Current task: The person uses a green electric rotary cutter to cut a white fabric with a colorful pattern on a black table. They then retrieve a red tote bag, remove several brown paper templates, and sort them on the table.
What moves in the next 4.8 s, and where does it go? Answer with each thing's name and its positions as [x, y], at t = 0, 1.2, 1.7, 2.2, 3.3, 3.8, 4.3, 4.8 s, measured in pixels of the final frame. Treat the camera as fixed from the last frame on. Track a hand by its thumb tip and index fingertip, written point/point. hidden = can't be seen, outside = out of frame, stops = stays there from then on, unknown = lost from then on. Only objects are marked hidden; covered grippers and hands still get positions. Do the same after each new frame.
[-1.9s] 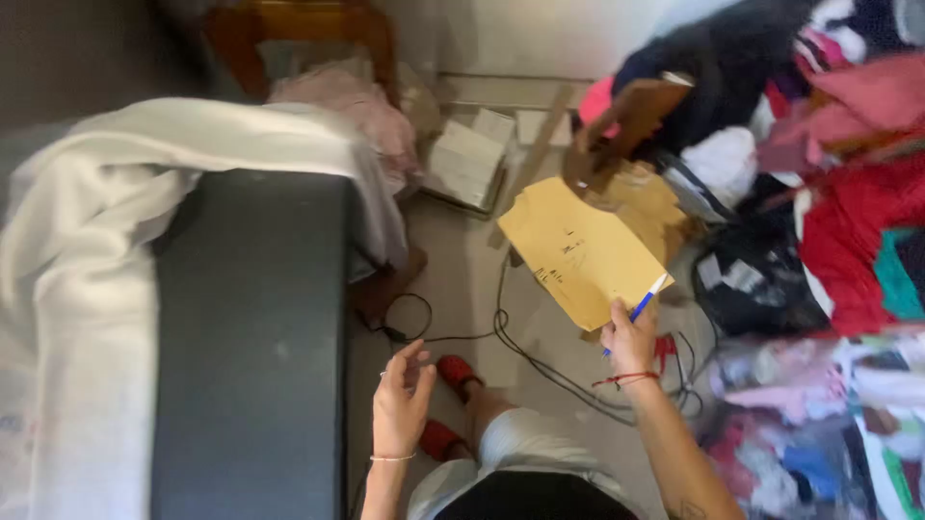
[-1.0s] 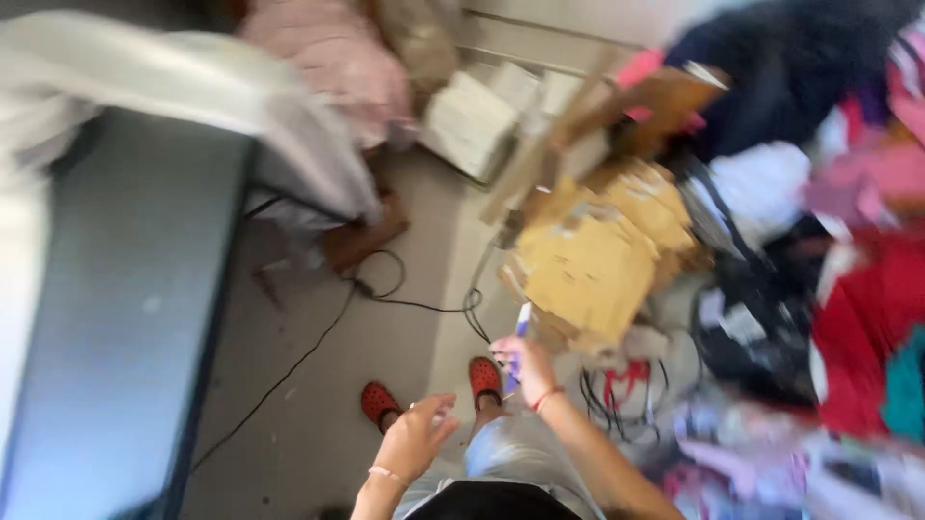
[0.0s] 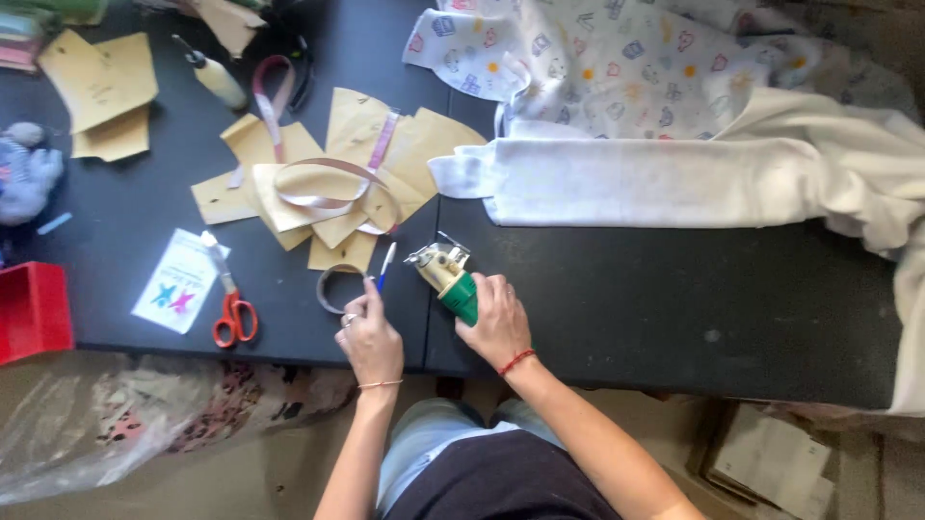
green electric rotary cutter: [457, 289] [722, 231] [714, 183] [707, 144] [742, 103] [711, 100] [674, 93] [625, 91]
left hand: [376, 315]/[370, 280] [649, 216]/[664, 200] [647, 214]/[662, 197] [647, 212]/[659, 196] [640, 144]/[649, 135] [637, 144]/[648, 138] stops
right hand: [462, 322]/[476, 274] [692, 235]/[717, 241] [681, 193]/[704, 197] [667, 158]/[692, 164] [767, 130]/[736, 112] [738, 126]/[710, 110] [697, 118]/[663, 100] [654, 112]/[631, 98]

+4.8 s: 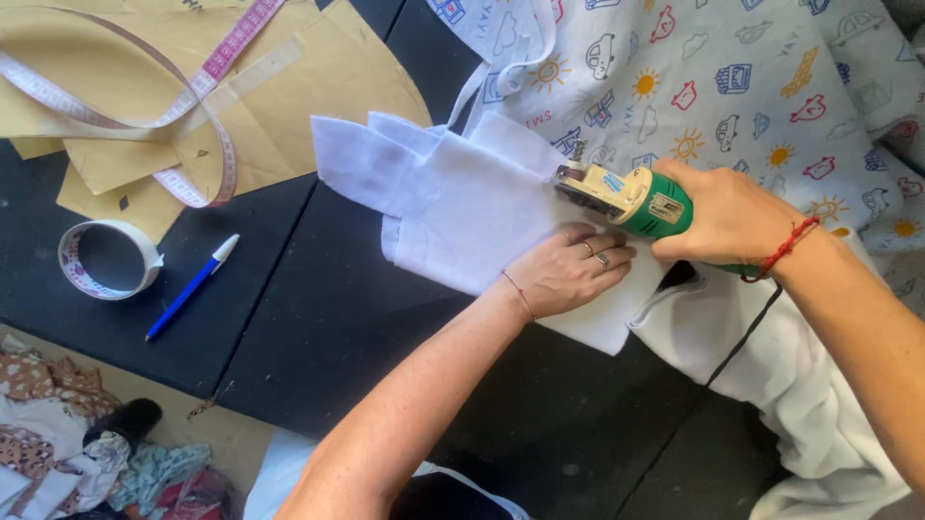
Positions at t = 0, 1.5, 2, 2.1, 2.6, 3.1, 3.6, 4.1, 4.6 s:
green electric rotary cutter: [647, 204] [573, 191] [543, 188] [564, 203] [558, 378] [420, 382] [428, 365] [452, 329] [447, 325]
left hand: [610, 269]/[627, 267] [414, 196]/[420, 191] [417, 205]/[426, 183] [416, 208]/[423, 188] [398, 209]/[409, 188] [394, 258]/[393, 179] [396, 255]/[384, 166] [400, 254]/[391, 164] [391, 256]/[386, 157]
right hand: [665, 252]/[656, 195] [581, 241]/[578, 186] [531, 241]/[547, 180] [552, 262]/[571, 195] [519, 407]/[561, 365] [374, 384]/[421, 377] [383, 358]/[426, 352] [392, 332]/[456, 314] [389, 333]/[450, 309]

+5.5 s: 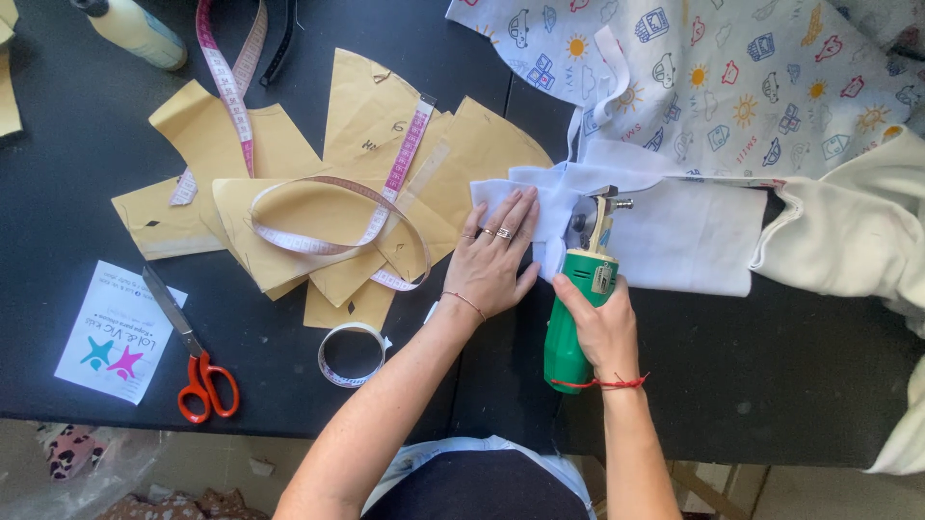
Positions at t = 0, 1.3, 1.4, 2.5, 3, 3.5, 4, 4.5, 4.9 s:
green electric rotary cutter: [582, 292] [853, 411] [858, 410] outside stops
white cut fabric piece: [672, 240] [672, 240] [672, 240] [669, 240] [679, 238] [712, 273] [753, 281] [666, 324] [652, 302]
left hand: [537, 267]/[538, 204] [577, 225]/[572, 207] [578, 222]/[576, 213] [587, 221]/[586, 208] [591, 224]/[600, 207] [679, 314]/[683, 310] [684, 311]/[694, 307] [591, 351]/[580, 346] [587, 295]/[576, 282]
right hand: [554, 273]/[593, 276] [764, 391]/[832, 391] [765, 393]/[834, 388] [746, 242]/[779, 216] [761, 242]/[804, 216] [793, 266]/[797, 255] [861, 349]/[855, 349] [765, 354]/[760, 340] [730, 273]/[737, 258]

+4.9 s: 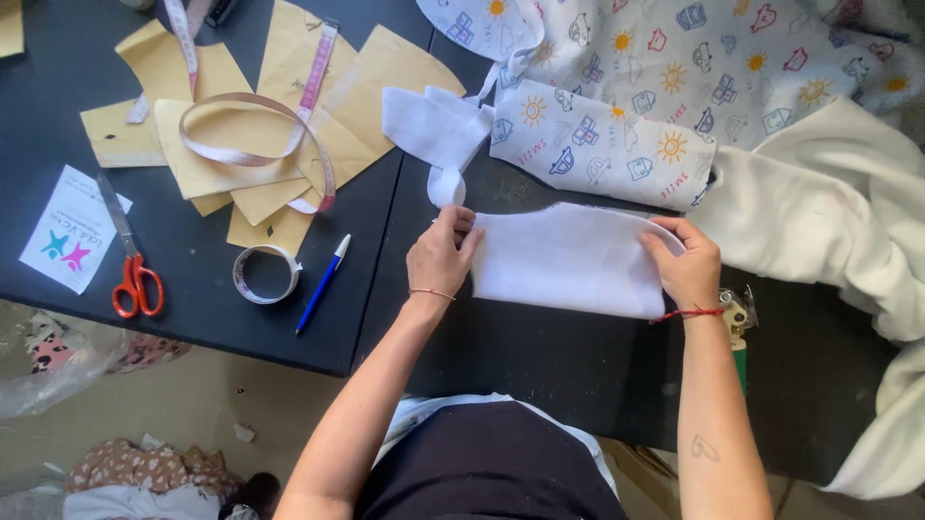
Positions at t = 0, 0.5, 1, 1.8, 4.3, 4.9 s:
green electric rotary cutter: [737, 347] [705, 368] [592, 410] [480, 376] [701, 373] [708, 381]
left hand: [479, 233]/[470, 219] [465, 235]/[460, 222] [458, 317]/[471, 305] [452, 318]/[464, 306] [141, 278]/[144, 269] [537, 106]/[511, 75]
right hand: [644, 235]/[652, 221] [678, 374]/[745, 360] [605, 406]/[603, 385] [498, 373]/[527, 364] [673, 371]/[738, 385] [681, 156]/[713, 148]

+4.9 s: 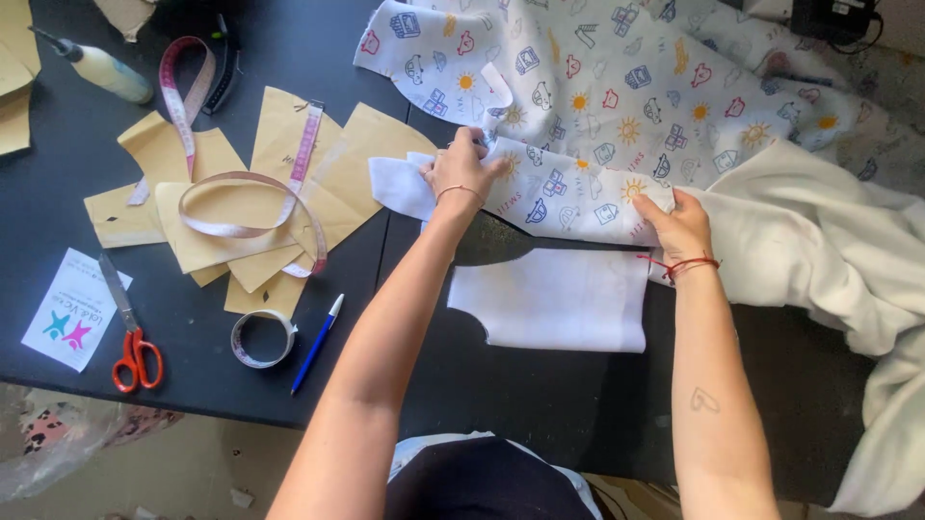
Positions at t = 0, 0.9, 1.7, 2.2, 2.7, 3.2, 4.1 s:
blue pen with white cap: [318, 344] [318, 344] [318, 344] [318, 344] [318, 344] [318, 344] outside
roll of masking tape: [263, 338] [263, 338] [263, 338] [263, 338] [263, 338] [263, 337] [393, 444]
white cut fabric piece: [552, 299] [552, 299] [552, 299] [547, 345] [505, 353] [469, 379] [469, 379]
colorful patterned cut fabric piece: [575, 196] [565, 290] [557, 301] [549, 323] [506, 319] [486, 336] [486, 336]
left hand: [504, 164]/[479, 138] [484, 305]/[490, 298] [487, 349]/[487, 336] [494, 334]/[471, 332] [527, 378]/[521, 350] [294, 349]/[281, 349] [373, 469]/[371, 484]
right hand: [641, 198]/[669, 187] [656, 317]/[652, 324] [651, 338]/[629, 327] [507, 400]/[516, 347] [531, 376]/[545, 349] [359, 376]/[375, 383] [395, 465]/[429, 477]

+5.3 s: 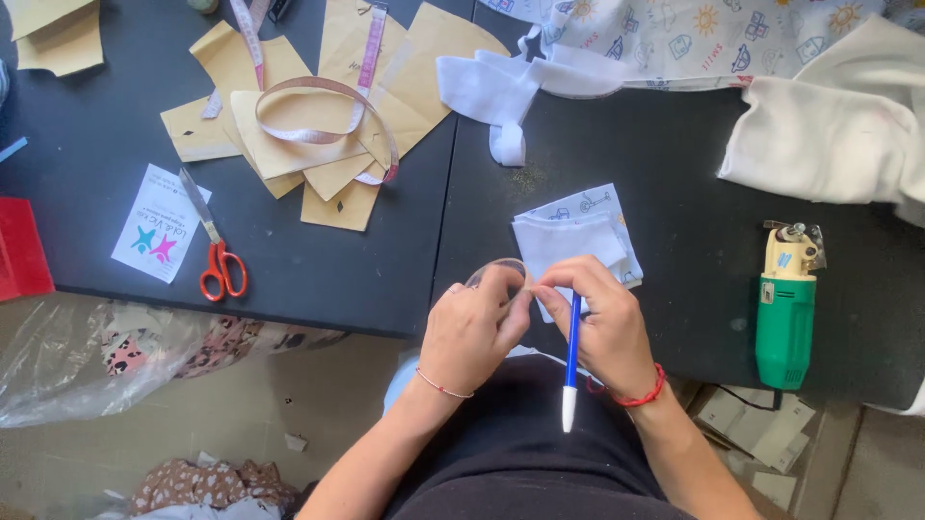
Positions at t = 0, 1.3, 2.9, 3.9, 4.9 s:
blue pen with white cap: [572, 354] [665, 240] hidden [440, 251] [450, 244]
green electric rotary cutter: [786, 305] [786, 305] [786, 305] [786, 305] [792, 323]
roll of masking tape: [497, 286] [360, 247] stops
white cut fabric piece: [572, 248] [584, 264] outside outside hidden
colorful patterned cut fabric piece: [587, 214] [589, 221] outside hidden hidden
folded brown paper template: [293, 131] [293, 131] [293, 131] [328, 165] [355, 147]
left hand: [522, 296]/[520, 284] [543, 246]/[520, 226] outside [301, 188]/[275, 165] [654, 109]/[660, 67]
right hand: [536, 288]/[535, 289] [633, 230]/[644, 234] unknown

